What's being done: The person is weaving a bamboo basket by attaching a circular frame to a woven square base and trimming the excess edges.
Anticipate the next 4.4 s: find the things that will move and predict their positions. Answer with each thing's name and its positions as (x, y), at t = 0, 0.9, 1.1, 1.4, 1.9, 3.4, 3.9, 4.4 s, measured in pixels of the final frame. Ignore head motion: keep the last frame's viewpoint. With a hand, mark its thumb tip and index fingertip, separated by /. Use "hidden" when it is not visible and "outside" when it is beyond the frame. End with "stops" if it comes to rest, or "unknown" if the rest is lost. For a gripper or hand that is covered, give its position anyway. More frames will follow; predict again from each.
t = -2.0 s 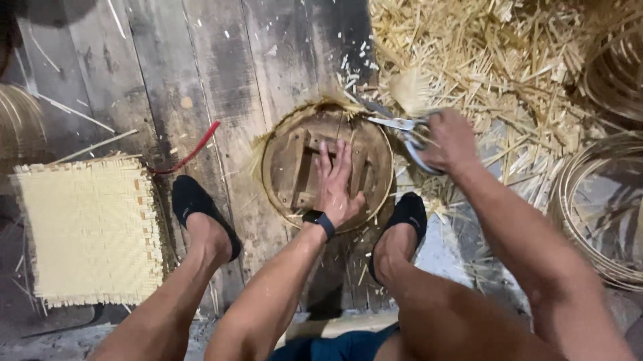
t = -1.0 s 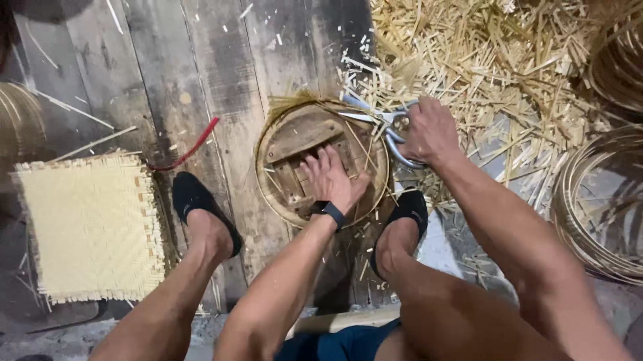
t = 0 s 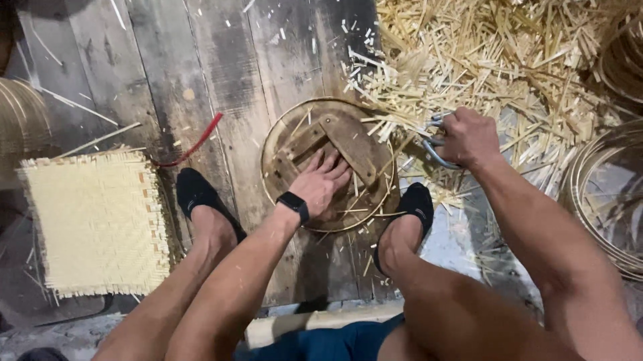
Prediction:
large metal scissors: (426, 133) (420, 102) (475, 94) stops
round wooden mold: (328, 164) (326, 168) (334, 171) (334, 171) (334, 171) (324, 162) (321, 143) (427, 132)
round woven bamboo tray: (328, 164) (326, 167) (330, 168) (338, 171) (337, 170) (323, 165) (291, 147) (308, 141)
left hand: (328, 209)/(349, 170) (321, 202)/(349, 182) (331, 129)/(330, 121) (353, 110)/(346, 105) (347, 97)/(343, 98) (307, 220)/(307, 223) (293, 193)/(271, 187) (288, 193)/(290, 186)
right hand: (431, 145)/(447, 133) (426, 125)/(434, 111) (457, 135)/(496, 118) (394, 162)/(400, 166) (393, 157)/(397, 161) (383, 182)/(389, 183) (314, 161)/(326, 133) (434, 135)/(419, 135)

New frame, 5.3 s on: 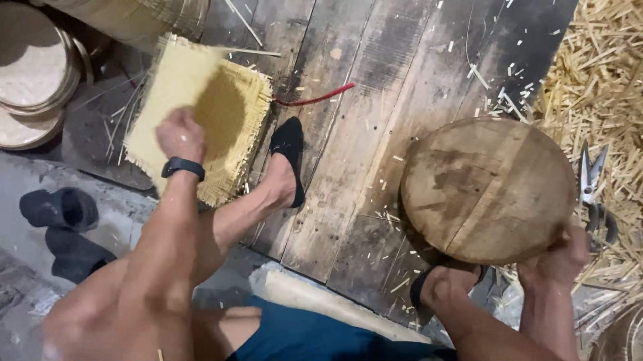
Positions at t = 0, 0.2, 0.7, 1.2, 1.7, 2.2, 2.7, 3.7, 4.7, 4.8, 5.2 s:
round wooden mold: (488, 191) (463, 171) (443, 170) hidden hidden hidden hidden hidden hidden hidden hidden
woven bamboo mat: (176, 105) (191, 56) (249, 65) (434, 161) (445, 159) (445, 159) (416, 159) (456, 166) stops
thin bamboo hoop: hidden hidden hidden hidden hidden hidden hidden outside (640, 209) (616, 208) (500, 207)
left hand: (189, 116)/(191, 114) (187, 93)/(180, 94) (288, 137)/(300, 114) (375, 155)/(335, 130) (377, 159)/(360, 151) (381, 163)/(366, 150) (365, 159)/(342, 135) (514, 75)/(561, 95) (504, 277)/(494, 271) (514, 307)/(511, 286) (390, 107)/(400, 127)
right hand: (569, 218)/(541, 193) (495, 212)/(484, 205) (560, 229)/(538, 217) (510, 216)/(517, 215) (434, 212)/(449, 179) (430, 210)/(445, 177) outside outside outside outside outside

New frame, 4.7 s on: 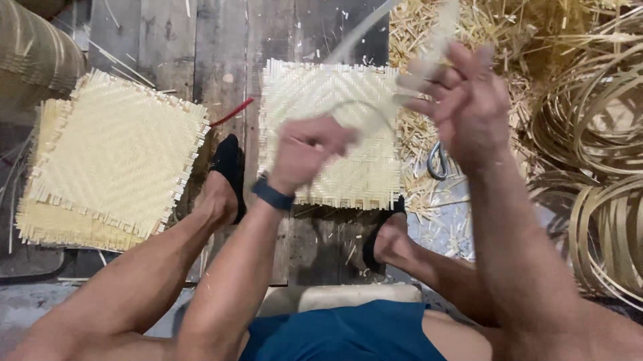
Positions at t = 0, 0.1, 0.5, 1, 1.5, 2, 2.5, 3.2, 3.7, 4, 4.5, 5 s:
woven bamboo mat: (330, 134) (330, 134) (330, 134) (330, 134) (330, 134) (330, 134) (330, 134) (321, 130) (316, 139) (316, 133) (311, 137) (311, 137)
thin bamboo hoop: (387, 70) (384, 80) (349, 127) (317, 124) (321, 129) (324, 135) (323, 140) (321, 139) (316, 142) (316, 136) (311, 138) (311, 138)
left hand: (349, 136)/(347, 145) (370, 164)/(364, 154) (251, 83)/(265, 97) (258, 119)/(251, 114) (265, 129)/(258, 125) (266, 134)/(263, 130) (266, 139)/(263, 139) (316, 76)/(320, 71) (318, 79)/(312, 93) (290, 59)/(286, 66) (254, 93)/(252, 108) (236, 112)/(220, 121)
right hand: (490, 52)/(452, 47) (472, 58)/(433, 61) (445, 88)/(438, 120) (378, 120)/(381, 113) (379, 125)/(380, 124) (379, 133)/(383, 132) (382, 137)/(385, 137) (302, 152)/(307, 136) (343, 69)/(347, 85) (358, 95)/(356, 107) (390, 90)/(394, 93) (386, 160)/(388, 157)

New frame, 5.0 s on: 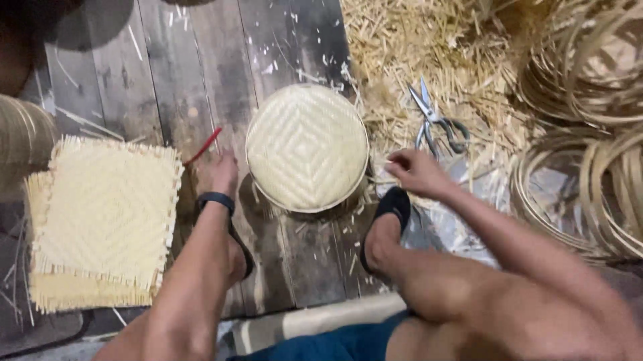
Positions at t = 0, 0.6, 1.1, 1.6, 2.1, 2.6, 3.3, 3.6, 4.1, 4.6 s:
large metal scissors: (431, 117) (431, 117) (418, 124) (415, 158) (382, 139) (374, 139) (379, 134) (359, 130) (373, 135) (374, 139)
round wooden mold: hidden (315, 151) (304, 159) (303, 152) (305, 154) (309, 161) (302, 164) stops
woven bamboo mat: (306, 148) (315, 149) (304, 159) (303, 153) (305, 156) (309, 162) (302, 165) stops
thin bamboo hoop: (306, 149) (316, 155) (304, 160) (303, 154) (305, 156) (309, 163) (302, 165) stops
left hand: (223, 141)/(211, 152) (207, 131)/(237, 127) (325, 139)/(275, 132) (340, 167)/(330, 132) (327, 181)/(335, 145) (323, 196)/(340, 161) (309, 206)/(332, 178) (333, 181)/(311, 152) (310, 200)/(318, 162) (329, 196)/(319, 151)
right hand: (387, 167)/(390, 160) (407, 105)/(380, 115) (419, 156)/(437, 143) (399, 171)/(415, 171) (379, 158)/(401, 153) (373, 157)/(393, 146) (383, 147)/(394, 141) (380, 145)/(383, 149) (384, 149)/(397, 143) (389, 155)/(397, 144)

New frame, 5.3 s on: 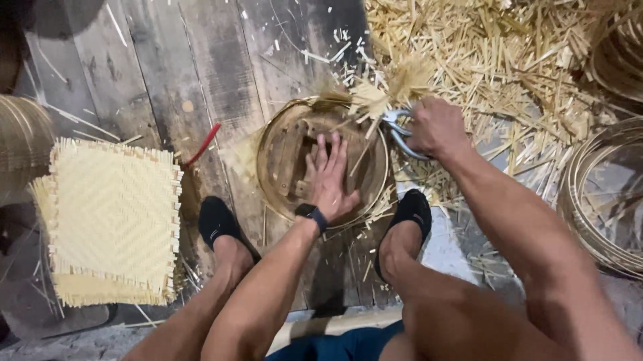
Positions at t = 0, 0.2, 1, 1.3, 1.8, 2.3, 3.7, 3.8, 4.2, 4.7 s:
large metal scissors: (392, 117) (412, 127) (412, 130) (390, 123) (394, 125) (403, 120) (495, 112) stops
round wooden mold: (323, 163) (322, 164) (323, 164) (325, 166) (324, 169) (327, 165) (335, 176) (335, 176) (335, 176) (339, 150)
thin bamboo hoop: (323, 163) (321, 164) (323, 164) (325, 166) (324, 169) (328, 165) (337, 176) (338, 177) (334, 173) (339, 150)
left hand: (357, 191)/(339, 137) (345, 206)/(352, 151) (365, 187)/(336, 149) (366, 192)/(338, 150) (338, 197)/(343, 165) (324, 206)/(344, 180) (348, 110)/(342, 102) (354, 113)/(348, 111) (318, 102)/(305, 108) (281, 170)/(282, 169)
right hand: (406, 131)/(422, 118) (417, 137)/(430, 126) (434, 132)/(439, 130) (409, 140)/(413, 130) (413, 131)/(426, 115) (446, 124)/(444, 120) (400, 167)/(405, 161) (388, 165)/(396, 161) (392, 171)/(400, 172) (402, 158)/(409, 147)

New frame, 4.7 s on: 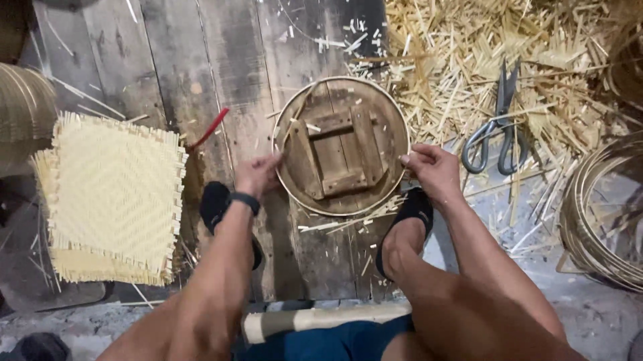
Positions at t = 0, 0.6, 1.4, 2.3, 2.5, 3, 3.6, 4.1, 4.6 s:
round wooden mold: (342, 146) (337, 146) (448, 143) (356, 149) (348, 148) (328, 145) (301, 141) hidden hidden
woven bamboo mat: (116, 191) (116, 191) (116, 191) (142, 104) (322, 130) (316, 145) (354, 156) (308, 144) (298, 134)
thin bamboo hoop: (342, 146) (337, 145) (263, 36) hidden hidden hidden hidden hidden hidden
left hand: (281, 162)/(281, 161) (306, 197)/(301, 195) (249, 120)/(262, 107) (195, 165)/(196, 148) (327, 217)/(335, 194) (254, 162)/(244, 163) (339, 222)/(340, 218) (260, 160)/(251, 157) (247, 154)/(227, 152)
right hand: (405, 159)/(412, 149) (385, 166)/(402, 152) (484, 190)/(462, 180) (420, 162)/(404, 157) (432, 135)/(414, 140) (379, 156)/(398, 138) (328, 186)/(324, 161) (332, 176)/(328, 141) outside

